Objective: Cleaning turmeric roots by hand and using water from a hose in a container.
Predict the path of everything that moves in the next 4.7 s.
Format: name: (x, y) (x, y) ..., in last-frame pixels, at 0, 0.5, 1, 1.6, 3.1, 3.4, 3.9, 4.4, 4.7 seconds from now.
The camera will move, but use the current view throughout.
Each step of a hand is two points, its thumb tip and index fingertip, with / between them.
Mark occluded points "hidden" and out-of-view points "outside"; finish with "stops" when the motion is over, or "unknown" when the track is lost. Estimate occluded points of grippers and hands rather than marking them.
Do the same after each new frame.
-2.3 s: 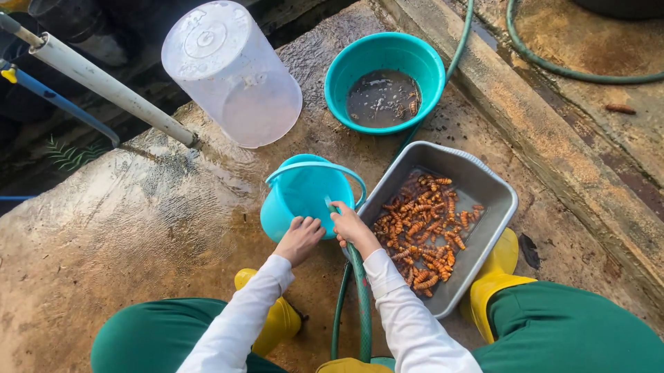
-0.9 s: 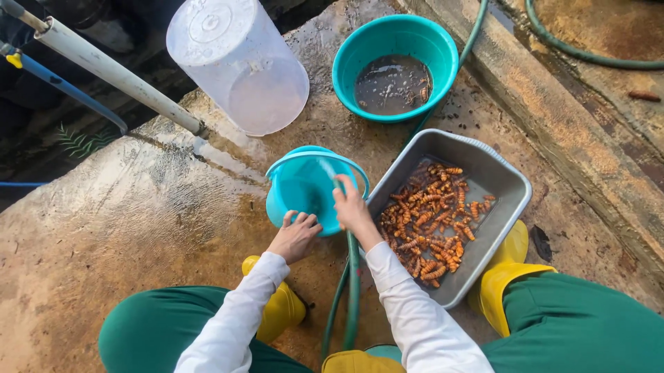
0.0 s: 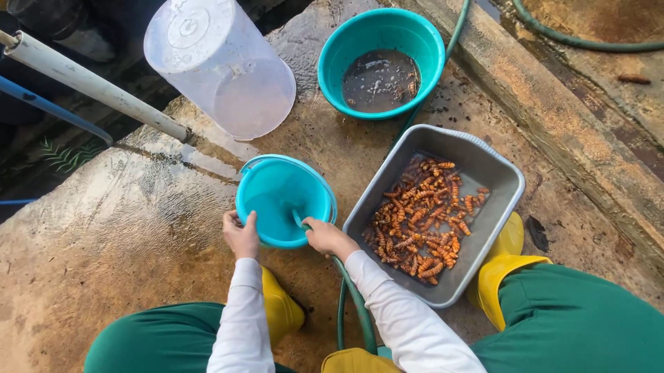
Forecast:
light blue bucket with handle: (284, 202) (284, 202) (295, 188) (305, 193) (287, 180) stops
green garden hose: (345, 275) (359, 275) (367, 265) (349, 269) (403, 254) (412, 264) (397, 250) (418, 239) (429, 241)
pile of turmeric roots: (423, 220) (423, 220) (423, 220) (423, 220) (423, 220) (423, 220) (432, 209) (412, 212) (412, 212)
left hand: (253, 212)/(241, 214) (318, 187)/(307, 195) (323, 172)/(313, 177) (271, 211)/(268, 212) (408, 225)/(408, 234) (412, 283)/(409, 250) (395, 271)/(386, 250) (414, 275)/(406, 248) (426, 288)/(420, 257)
right hand: (308, 229)/(303, 221) (332, 220)/(331, 214) (340, 208)/(338, 198) (312, 228)/(306, 220) (425, 194)/(426, 189) (436, 206)/(430, 202) (428, 235)/(426, 218) (437, 199)/(430, 200) (453, 208)/(452, 204)

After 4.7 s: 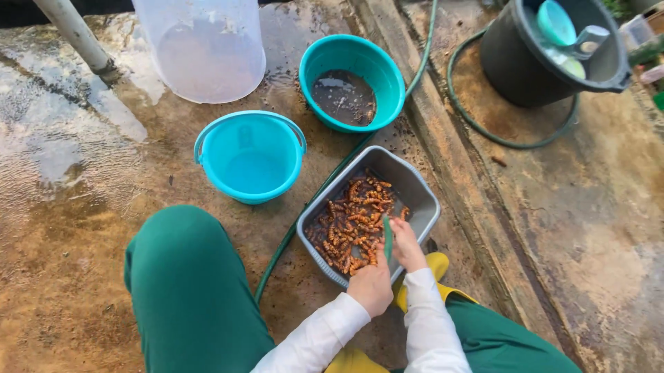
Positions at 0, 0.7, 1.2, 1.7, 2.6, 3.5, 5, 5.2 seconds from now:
light blue bucket with handle: (252, 156) (252, 156) (262, 160) (263, 148) (242, 135) (246, 162) stops
green garden hose: (388, 242) (377, 283) (367, 271) (370, 268) (380, 258) (382, 274) (392, 289) (386, 278)
left hand: (380, 281)/(375, 255) (320, 211)/(308, 193) (285, 197)/(288, 186) (237, 151)/(234, 154) (271, 168)/(270, 157) (316, 258)/(301, 242) (377, 321)/(377, 292) (378, 305)/(375, 273)
right hand: (392, 223)/(388, 220) (375, 256)/(374, 245) (363, 272)/(367, 255) (368, 273)/(372, 250) (379, 256)/(383, 239) (382, 254)/(386, 242) (395, 248)/(388, 244) (388, 239)/(386, 234)

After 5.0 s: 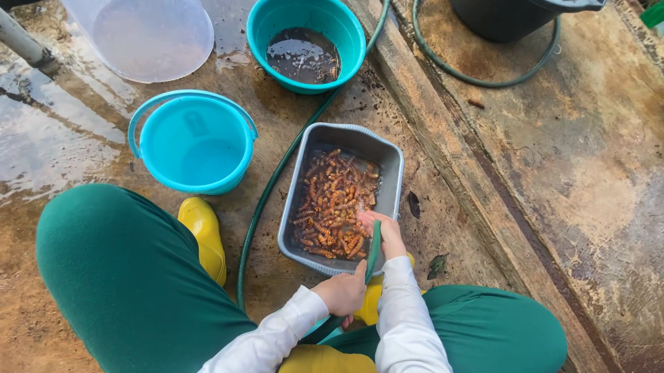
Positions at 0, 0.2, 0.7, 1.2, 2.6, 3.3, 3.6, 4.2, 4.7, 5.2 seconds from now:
green garden hose: (372, 257) (366, 245) (370, 237) (366, 227) (324, 200) (320, 195) (333, 206) (318, 196) (331, 189) (325, 187)
left hand: (359, 292)/(359, 262) (360, 275)/(356, 242) (359, 193)/(362, 191) (351, 182)/(352, 188) (329, 233)/(325, 228) (334, 241)/(328, 236) (338, 256)/(333, 241) (325, 244)/(323, 233) (329, 243)/(333, 230) (325, 238)/(328, 230)
right hand: (377, 212)/(371, 208) (368, 205)/(366, 199) (360, 214)/(366, 194) (353, 210)/(359, 192) (334, 232)/(339, 222) (337, 215)/(345, 196) (347, 207)/(347, 195) (322, 242)/(337, 215) (352, 200)/(358, 188) (336, 217)/(341, 205)

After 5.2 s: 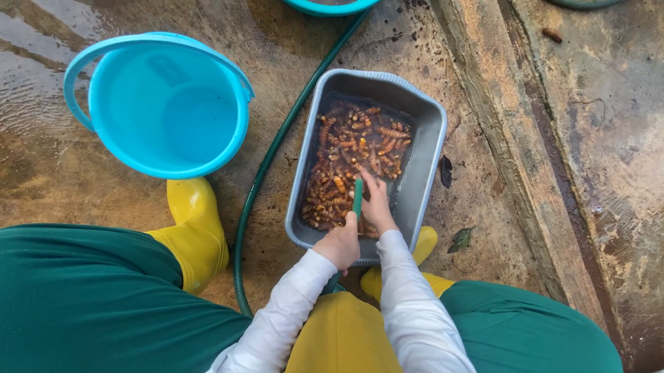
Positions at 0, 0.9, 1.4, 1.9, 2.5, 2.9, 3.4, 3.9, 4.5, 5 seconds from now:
green garden hose: (357, 205) (363, 206) (364, 204) (398, 245) stops
left hand: (347, 240)/(351, 227) (351, 246)/(352, 227) (352, 245)/(353, 227) (373, 242)/(352, 223) (343, 203)/(335, 200) (339, 208)/(336, 180) (338, 212)/(337, 187) (332, 219)/(337, 192) (336, 215)/(341, 196) (342, 213)/(342, 197)
right hand: (357, 190)/(365, 175) (354, 188)/(359, 184) (368, 176)/(368, 170) (376, 181)/(375, 174) (388, 207)/(388, 202) (345, 214)/(351, 195) (344, 214)/(347, 201) (340, 231)/(348, 206) (355, 206)/(358, 199) (350, 210)/(349, 197)

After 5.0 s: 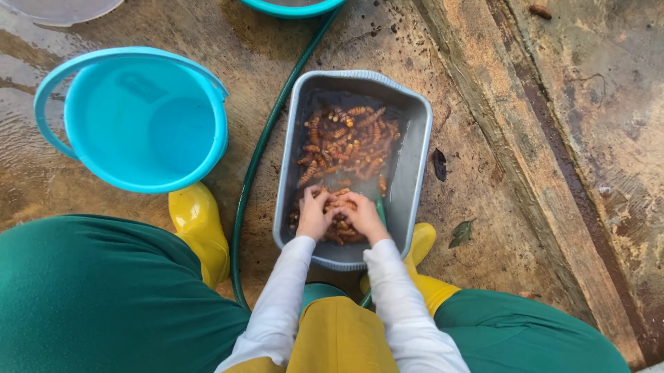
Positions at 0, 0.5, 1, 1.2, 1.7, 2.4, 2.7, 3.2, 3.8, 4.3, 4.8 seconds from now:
left hand: (333, 211)/(332, 195) (329, 211)/(328, 185) (328, 212)/(326, 189) (322, 196)/(319, 179) (322, 205)/(325, 187) (329, 218)/(328, 185) (317, 199)/(322, 187) (326, 204)/(329, 188) (331, 193)/(326, 185) (327, 182)/(326, 169) (348, 184)/(342, 180)
right hand: (341, 207)/(340, 194) (343, 207)/(342, 192) (341, 205)/(342, 194) (354, 184)/(348, 182) (348, 194)/(343, 189) (334, 208)/(342, 180) (351, 193)/(348, 179) (349, 191)/(345, 181) (340, 198)/(339, 192) (364, 186)/(357, 169) (355, 173)/(352, 170)

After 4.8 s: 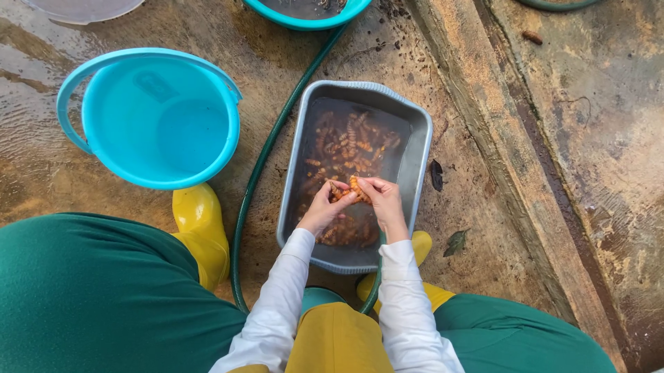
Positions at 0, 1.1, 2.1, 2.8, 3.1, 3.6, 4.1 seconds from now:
handful of turmeric roots: (349, 191) (338, 187) (333, 209) (342, 192) (353, 188) (294, 129) (194, 114)
left hand: (352, 194)/(346, 189) (336, 188)/(333, 186) (326, 205)/(321, 199) (330, 202)/(330, 194) (341, 196)/(342, 191) (268, 129)/(253, 113) (300, 151)/(299, 140)
right hand: (359, 183)/(356, 180) (429, 188)/(439, 187) (337, 213)/(339, 201) (350, 200)/(352, 194) (361, 196)/(364, 188) (328, 151)/(325, 136) (346, 193)/(361, 163)

